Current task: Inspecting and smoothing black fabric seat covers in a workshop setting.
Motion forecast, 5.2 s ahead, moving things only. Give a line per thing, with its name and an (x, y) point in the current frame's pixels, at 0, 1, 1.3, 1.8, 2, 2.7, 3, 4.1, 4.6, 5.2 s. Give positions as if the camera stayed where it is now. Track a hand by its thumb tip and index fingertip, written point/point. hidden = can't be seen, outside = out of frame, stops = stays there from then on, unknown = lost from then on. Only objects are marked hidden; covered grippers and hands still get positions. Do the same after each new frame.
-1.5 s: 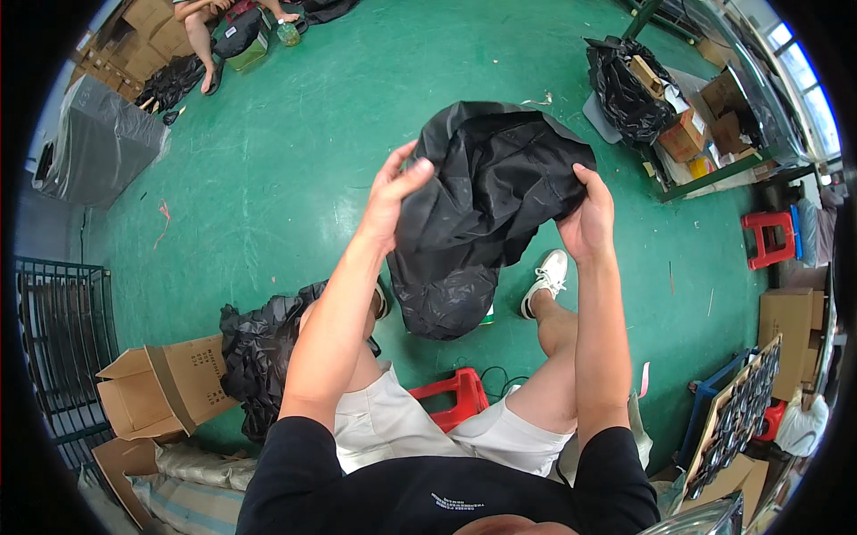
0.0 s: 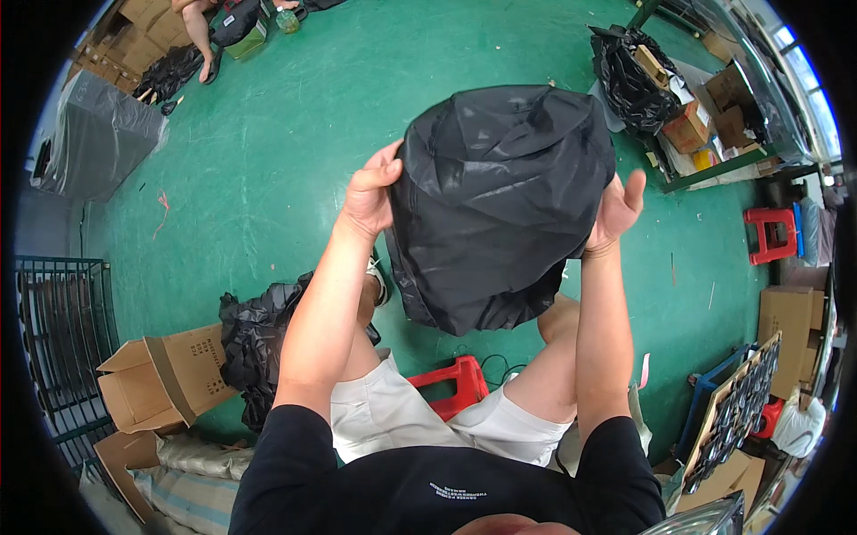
black fabric seat cover: (498, 201) (495, 191) (489, 191) (490, 181) (512, 175) (444, 179) (453, 170) (463, 148) (471, 151) (441, 201)
left hand: (396, 163)/(435, 140) (370, 161)/(423, 152) (349, 167)/(393, 141) (343, 149)/(412, 125) (405, 148)/(450, 158) (368, 146)/(391, 136) (351, 147)/(374, 131) (397, 138)/(409, 115) (409, 121)/(425, 122) (401, 195)/(404, 201)
right hand: (632, 162)/(583, 134) (613, 168)/(587, 154) (617, 161)/(593, 145) (657, 173)/(595, 132) (639, 156)/(590, 129) (555, 146)/(523, 139) (547, 149)/(541, 136) (571, 141)/(566, 128) (536, 124)/(520, 119) (497, 199)/(493, 200)

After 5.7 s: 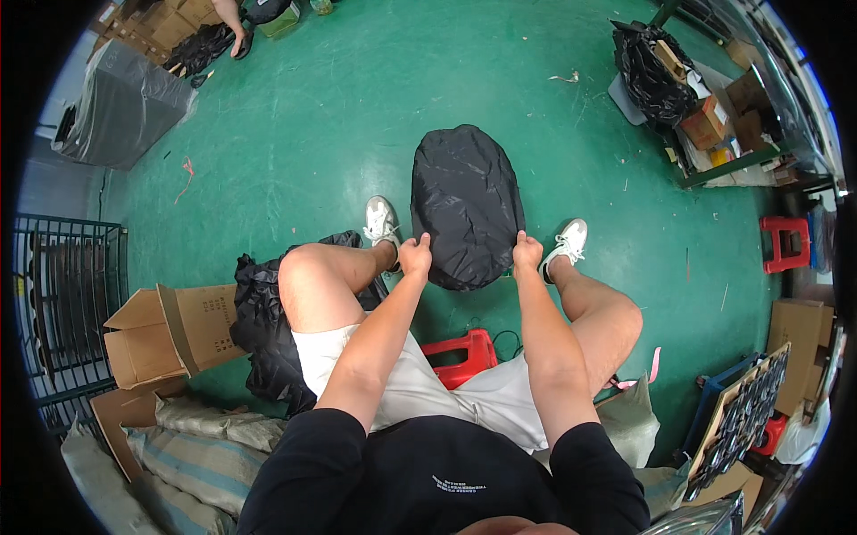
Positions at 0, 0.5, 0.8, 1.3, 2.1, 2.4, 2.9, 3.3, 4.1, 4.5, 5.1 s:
black fabric seat cover: hidden hidden hidden hidden hidden hidden hidden hidden (315, 351) (247, 349) (521, 150)
left hand: (420, 233)/(413, 243) (424, 247)/(418, 259) (418, 250)/(421, 256) (425, 252)/(423, 256) (311, 200)/(313, 189) (340, 242)/(320, 226) (313, 257)/(302, 255) (308, 322)/(293, 325) (318, 357)/(317, 360) (201, 331)/(207, 320) (498, 203)/(498, 197)
right hand: (516, 228)/(514, 239) (519, 238)/(519, 246) (519, 241)/(516, 246) (526, 224)/(540, 225) (523, 211)/(526, 193) (500, 218)/(506, 193) (482, 250)/(492, 218) (508, 238)/(511, 211) (485, 260)/(486, 235) (477, 251)/(476, 226) (557, 150)/(529, 136)

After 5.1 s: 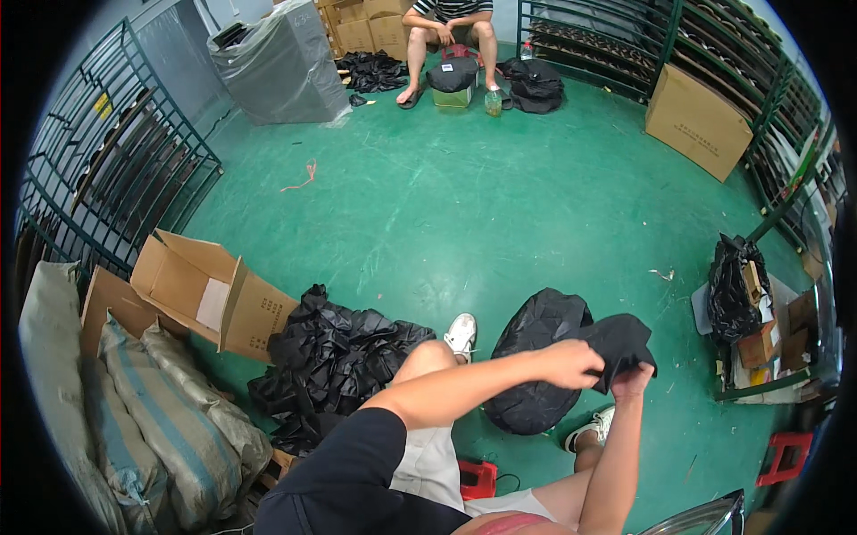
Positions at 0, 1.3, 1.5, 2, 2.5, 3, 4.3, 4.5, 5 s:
black fabric seat cover: (619, 345) (635, 368) (630, 341) (589, 333) (578, 309) (609, 337) (615, 338) stops
left hand: (586, 382)/(587, 376) (613, 347)/(616, 357) (598, 310)/(596, 306) (563, 273)/(575, 273) (603, 311)/(611, 302) (613, 317)/(616, 310) (598, 294)/(594, 292) (601, 294)/(597, 292) (607, 298)/(600, 298)
right hand: (642, 354)/(626, 333) (654, 360)/(638, 342) (668, 352)/(652, 330) (698, 350)/(667, 331) (592, 353)/(593, 337) (574, 366)/(583, 333) (624, 359)/(627, 343) (634, 352)/(638, 339) (640, 344)/(644, 339)

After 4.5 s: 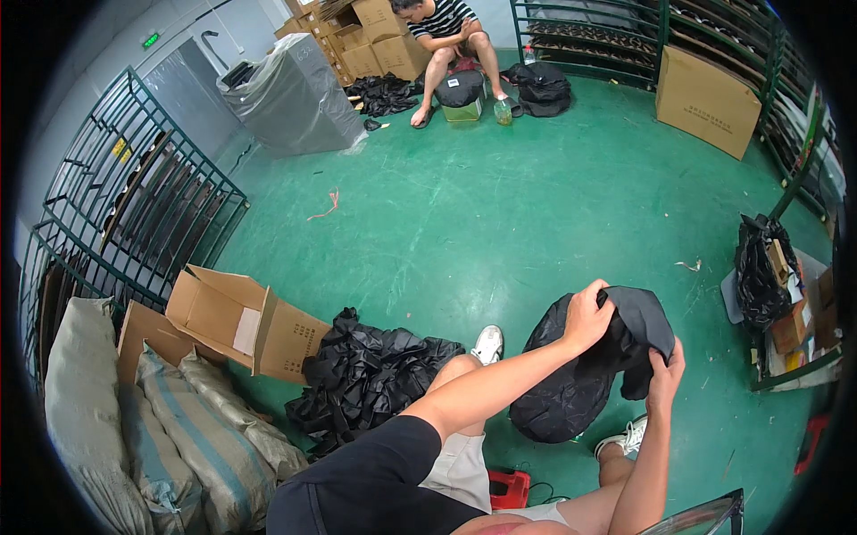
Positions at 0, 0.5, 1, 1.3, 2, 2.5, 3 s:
left hand: (611, 295)/(607, 293) (618, 298)/(612, 298) (618, 316)/(613, 302) (612, 309)/(611, 298) (615, 321)/(620, 299) (602, 309)/(613, 287) (599, 298)/(607, 280)
right hand: (650, 351)/(655, 336) (657, 341)/(662, 336) (679, 343)/(672, 328) (693, 343)/(678, 324) (687, 340)/(674, 322) (669, 341)/(667, 328) (660, 340)/(658, 328)

